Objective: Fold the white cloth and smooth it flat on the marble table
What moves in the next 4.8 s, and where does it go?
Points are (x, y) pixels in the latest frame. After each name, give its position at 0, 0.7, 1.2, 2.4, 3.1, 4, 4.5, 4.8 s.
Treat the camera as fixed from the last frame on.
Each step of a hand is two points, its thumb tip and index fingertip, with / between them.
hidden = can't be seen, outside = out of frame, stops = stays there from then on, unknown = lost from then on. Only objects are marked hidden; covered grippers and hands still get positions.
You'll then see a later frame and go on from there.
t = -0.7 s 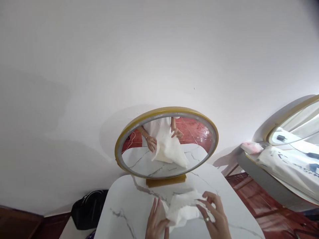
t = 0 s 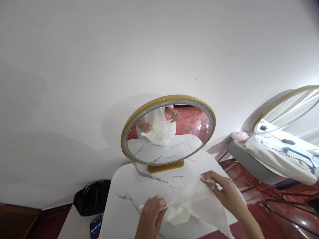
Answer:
white cloth with scalloped edges: (197, 204) (185, 216) (176, 205) (227, 162) (228, 196) (203, 185) (204, 185) (203, 179)
left hand: (164, 208)/(165, 209) (156, 219)/(151, 230) (144, 192)/(143, 197) (190, 165)/(191, 166) (192, 167)/(192, 168) (189, 161)/(183, 157) (189, 164)/(184, 159) (193, 159)/(190, 154)
right hand: (204, 179)/(203, 182) (214, 206)/(214, 208) (219, 226)/(221, 230) (273, 165)/(270, 165) (235, 162)/(232, 162) (192, 161)/(190, 154) (196, 164)/(194, 157) (198, 157)/(196, 151)

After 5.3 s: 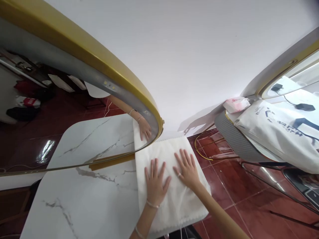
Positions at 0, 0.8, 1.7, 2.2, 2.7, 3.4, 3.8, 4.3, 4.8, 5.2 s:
white cloth with scalloped edges: (170, 183) (172, 160) (167, 169) (153, 190) (148, 190) (118, 201) (143, 196) (116, 206) (131, 200) (107, 206)
left hand: (168, 175)/(166, 162) (174, 175)/(170, 161) (170, 187)/(166, 172) (131, 179)/(128, 173) (158, 163)/(158, 153) (134, 166)/(137, 156) (163, 170)/(161, 156) (115, 174)/(111, 163) (127, 174)/(123, 162) (104, 186)/(104, 174)
right hand: (175, 165)/(175, 152) (182, 163)/(182, 150) (175, 183)/(175, 169) (162, 200)/(160, 185) (160, 201)/(158, 185) (131, 213)/(130, 193) (155, 206)/(152, 191) (120, 184)/(118, 171) (137, 169)/(135, 157) (115, 182)/(112, 171)

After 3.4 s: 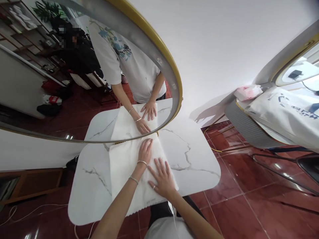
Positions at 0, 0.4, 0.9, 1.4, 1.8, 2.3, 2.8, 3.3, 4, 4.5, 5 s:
white cloth with scalloped edges: (140, 171) (159, 169) (137, 176) (149, 172) (130, 176) (154, 171) (120, 177) (150, 173) (114, 182) (108, 177) (106, 175)
left hand: (150, 147)/(152, 138) (176, 151)/(174, 139) (134, 153)/(130, 144) (144, 153)/(141, 143) (126, 162)/(125, 152) (159, 190)/(157, 172) (123, 196)/(122, 180) (150, 179)/(146, 164) (110, 174)/(106, 163) (112, 155)/(111, 146) (107, 157)/(110, 148)
right hand: (149, 182)/(149, 166) (170, 178)/(167, 165) (139, 160)/(138, 149) (152, 150)/(150, 139) (135, 159)/(132, 149) (161, 170)/(157, 160) (126, 178)/(121, 169) (157, 173)/(157, 161) unknown

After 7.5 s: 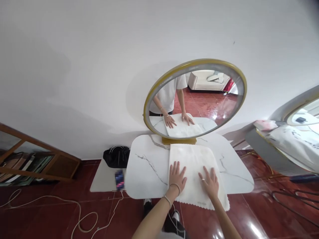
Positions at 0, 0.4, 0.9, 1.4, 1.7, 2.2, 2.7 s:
white cloth with scalloped edges: (194, 174) (178, 183) (178, 176) (202, 142) (187, 98) (190, 95) (191, 97)
left hand: (186, 178)/(185, 167) (168, 186)/(168, 177) (164, 165)/(170, 157) (187, 137)/(210, 126) (178, 68)/(177, 61) (188, 58)/(187, 64) (183, 69)/(184, 64)
right hand: (198, 175)/(202, 167) (184, 186)/(186, 175) (180, 185)/(181, 176) (193, 154)/(193, 142) (228, 84)/(218, 79) (187, 105)/(198, 92) (189, 91)/(205, 78)

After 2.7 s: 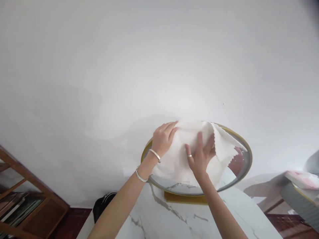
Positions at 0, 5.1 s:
white cloth with scalloped edges: (192, 154) (193, 135)
left hand: (180, 128)/(182, 122) (196, 136)/(185, 124)
right hand: (190, 145)/(204, 133) (204, 149)/(206, 139)

